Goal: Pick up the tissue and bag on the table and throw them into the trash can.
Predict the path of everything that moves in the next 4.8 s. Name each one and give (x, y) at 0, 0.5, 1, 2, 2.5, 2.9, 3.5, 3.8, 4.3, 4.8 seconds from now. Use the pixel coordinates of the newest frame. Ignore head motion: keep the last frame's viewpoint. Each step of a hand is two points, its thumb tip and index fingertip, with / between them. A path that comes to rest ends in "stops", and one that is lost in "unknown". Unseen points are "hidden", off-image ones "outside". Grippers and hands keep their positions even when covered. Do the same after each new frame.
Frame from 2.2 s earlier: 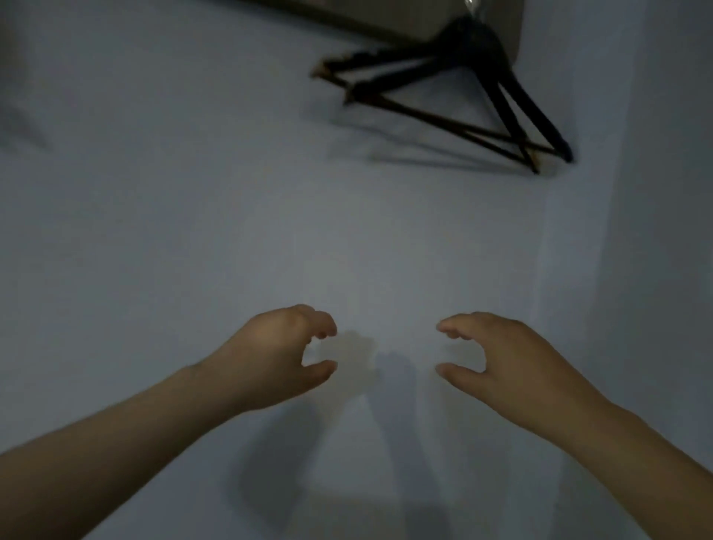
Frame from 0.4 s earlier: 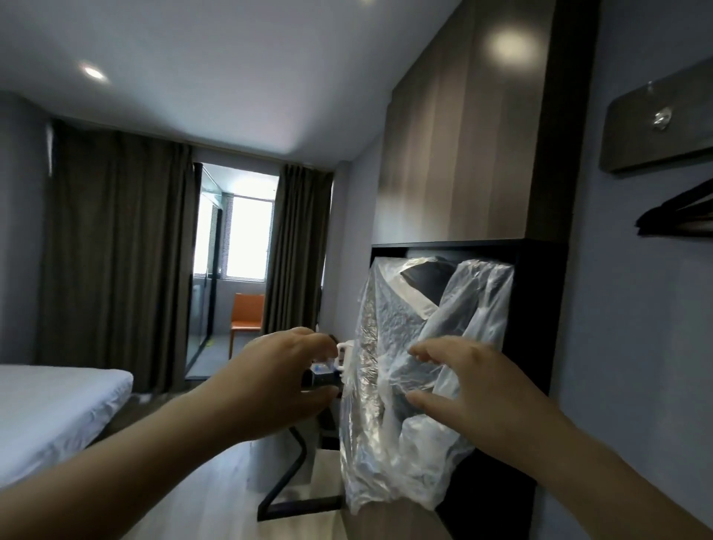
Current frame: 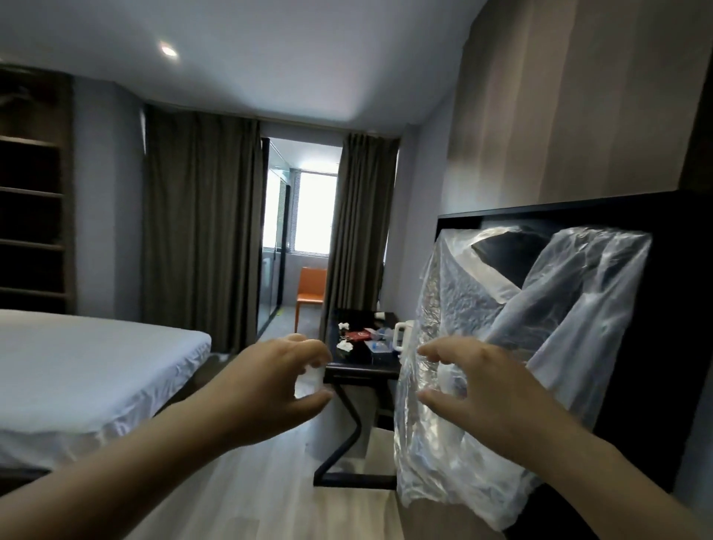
left hand: (340, 391)/(344, 357) (271, 340)/(274, 326) (266, 330)/(269, 320) (281, 306)/(284, 303) (294, 302)/(297, 300) (313, 302)/(315, 301) (329, 311)/(332, 311) (333, 316)/(337, 316) (346, 330)/(352, 331) (348, 338)/(355, 341)
right hand: (411, 391)/(408, 342) (317, 355)/(321, 331) (302, 336)/(307, 324) (304, 311)/(308, 307) (314, 310)/(319, 307) (334, 309)/(339, 307) (345, 316)/(351, 315) (346, 318)/(352, 318) (358, 326)/(364, 327) (360, 332)/(366, 335)

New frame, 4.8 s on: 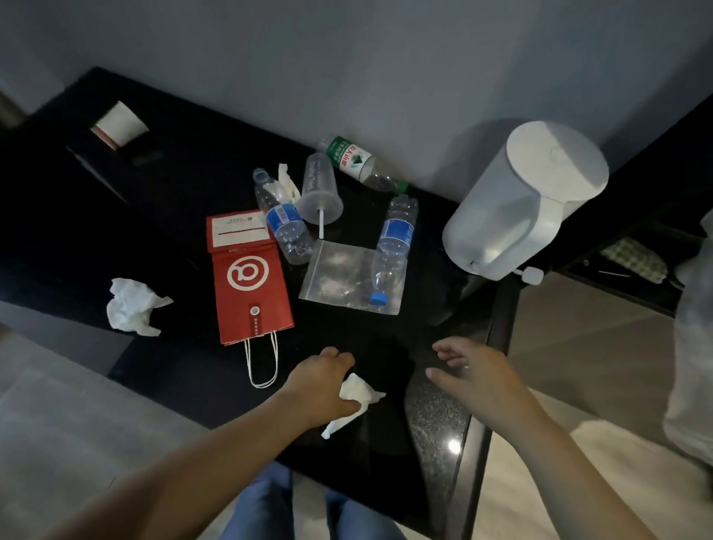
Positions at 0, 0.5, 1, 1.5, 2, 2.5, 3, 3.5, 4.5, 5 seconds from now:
crumpled white tissue: (356, 397) (355, 402) (344, 297) (342, 303) (331, 342) (277, 353) (157, 326) (159, 304) (171, 291) (162, 316)
clear plastic zip bag: (350, 277) (350, 277) (350, 277) (364, 279) (342, 308) (279, 323) (143, 306) (134, 286) (124, 287) (126, 292)
left hand: (361, 401)/(353, 361) (346, 402)/(353, 377) (339, 292)/(340, 273) (351, 302)/(360, 251) (338, 318)/(331, 296) (276, 322)/(269, 311) (130, 297)/(119, 289) (136, 295)/(81, 272) (159, 281)/(153, 274) (161, 308)/(112, 280)
right hand: (425, 369)/(427, 342) (413, 370)/(419, 346) (416, 354)/(423, 334) (425, 357)/(429, 340) (406, 360)/(414, 341) (356, 354)/(365, 330) (262, 351)/(271, 321) (231, 353)/(242, 328) (239, 315)/(254, 290) (231, 304)/(247, 279)

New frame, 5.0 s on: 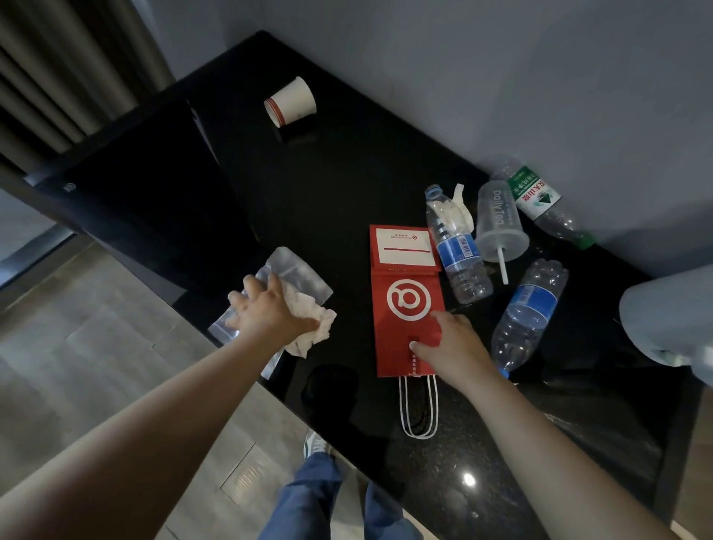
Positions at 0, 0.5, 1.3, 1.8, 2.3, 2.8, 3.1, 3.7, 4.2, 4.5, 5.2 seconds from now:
crumpled white tissue: (311, 323) (316, 317) (337, 296) (335, 297) (310, 310) (300, 319) (306, 321) (312, 321) (344, 305) (397, 313) (420, 408)
clear plastic zip bag: (284, 289) (310, 283) (339, 260) (338, 259) (312, 266) (302, 275) (310, 275) (316, 276) (354, 249) (419, 257) (455, 364)
crumpled white tissue: (294, 303) (308, 296) (329, 278) (329, 277) (302, 288) (291, 296) (297, 297) (303, 298) (333, 276) (389, 282) (417, 372)
small twisted white tissue: (457, 212) (457, 212) (455, 216) (459, 198) (472, 324) (467, 318) (473, 329) (422, 319) (500, 315) (551, 372) (558, 532)
red paper bag: (408, 301) (408, 301) (408, 301) (408, 301) (408, 301) (412, 299) (415, 302) (419, 300) (480, 282) (511, 344) (477, 422)
left hand: (324, 320)/(274, 274) (324, 309)/(296, 279) (344, 275)/(323, 254) (342, 287)/(322, 261) (317, 299)/(301, 286) (309, 307)/(293, 298) (315, 308)/(298, 295) (319, 313)/(306, 297) (358, 295)/(342, 280) (406, 308)/(395, 281) (430, 402)/(424, 382)
right hand: (411, 340)/(424, 313) (448, 254)/(458, 233) (461, 201)/(458, 189) (472, 201)/(475, 196) (385, 313)/(420, 269) (374, 332)/(420, 282) (378, 342)/(435, 290) (406, 329)/(414, 327) (485, 314)/(480, 304) (533, 375)/(523, 372) (457, 480)/(533, 449)

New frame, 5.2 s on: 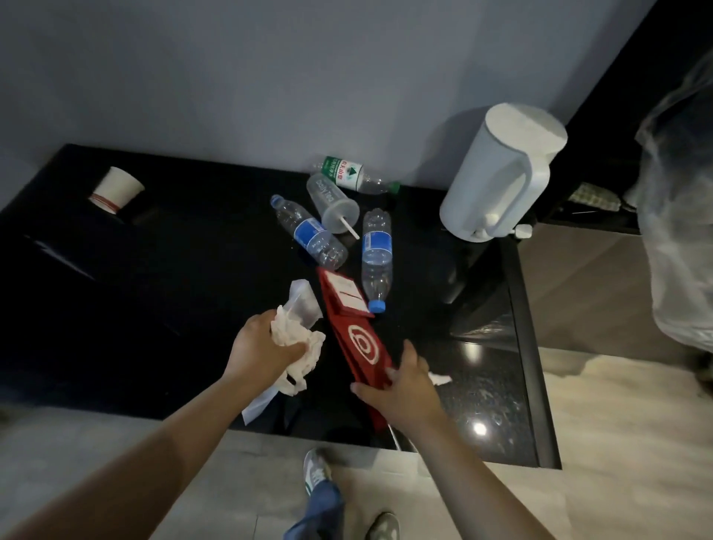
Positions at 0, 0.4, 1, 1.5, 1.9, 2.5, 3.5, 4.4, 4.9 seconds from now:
crumpled white tissue: (300, 351) (266, 362) (294, 340) (571, 379) outside outside outside outside outside
clear plastic zip bag: (301, 304) (267, 315) (297, 297) (581, 311) outside outside hidden outside outside
crumpled white tissue: (287, 328) (254, 340) (283, 321) (544, 337) outside outside hidden outside outside
small twisted white tissue: (439, 379) (437, 379) (416, 344) outside hidden hidden hidden outside outside
red paper bag: (361, 343) (367, 341) (401, 319) outside hidden hidden hidden outside outside
left hand: (305, 342)/(294, 331) (274, 351)/(261, 342) (300, 333)/(287, 318) (564, 366)/(558, 347) outside outside unknown
right hand: (358, 388)/(406, 338) (366, 392)/(403, 343) (408, 366)/(405, 354) (712, 434)/outside outside unknown

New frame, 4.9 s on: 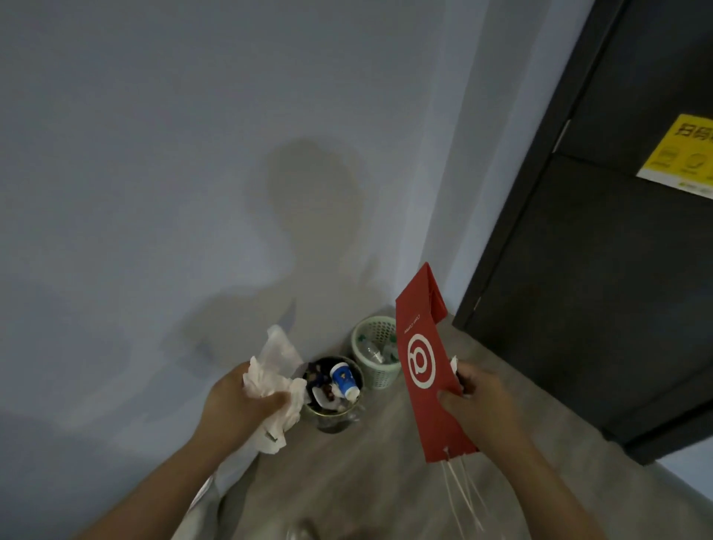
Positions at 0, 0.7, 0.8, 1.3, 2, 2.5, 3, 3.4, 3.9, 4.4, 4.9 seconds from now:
crumpled white tissue: (277, 405) (298, 332) (302, 337) (305, 367) (307, 366) (319, 370) (331, 385) (335, 394) (344, 375) stops
clear plastic zip bag: (280, 354) (298, 316) (299, 323) (303, 359) (303, 359) (316, 361) (325, 370) (329, 379) stops
small twisted white tissue: (455, 365) (374, 310) hidden hidden hidden (358, 366) (351, 373) hidden hidden hidden hidden
red paper bag: (426, 362) (355, 308) (350, 314) (333, 355) (336, 361) (336, 368) (336, 388) (337, 395) (334, 402) stops
left hand: (288, 393)/(274, 391) (303, 325)/(292, 322) (305, 332)/(292, 327) (307, 367)/(297, 360) (307, 366)/(299, 360) (321, 370)/(311, 363) (328, 382)/(318, 374) (336, 390)/(323, 386) (329, 368)/(320, 363) (329, 330)/(320, 324) (255, 272)/(235, 260)
right hand: (431, 385)/(433, 362) (367, 318)/(366, 312) (362, 322)/(360, 316) (340, 357)/(341, 356) (349, 365)/(345, 361) (357, 367)/(356, 358) (341, 387)/(338, 374) (343, 387)/(341, 380) (356, 367)/(352, 360) (363, 322)/(359, 316) (302, 242)/(288, 233)

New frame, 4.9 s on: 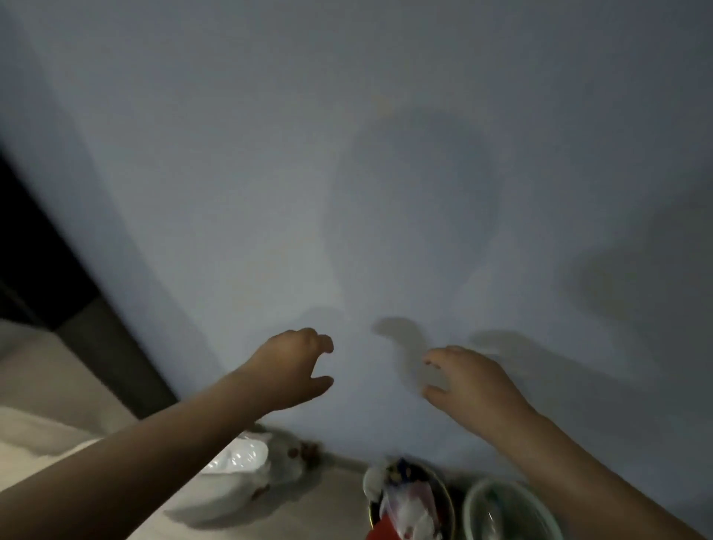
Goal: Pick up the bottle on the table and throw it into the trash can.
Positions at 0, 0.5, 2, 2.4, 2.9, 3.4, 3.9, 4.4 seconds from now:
left hand: (336, 374)/(337, 342) outside unknown
right hand: (416, 382)/(416, 354) outside unknown

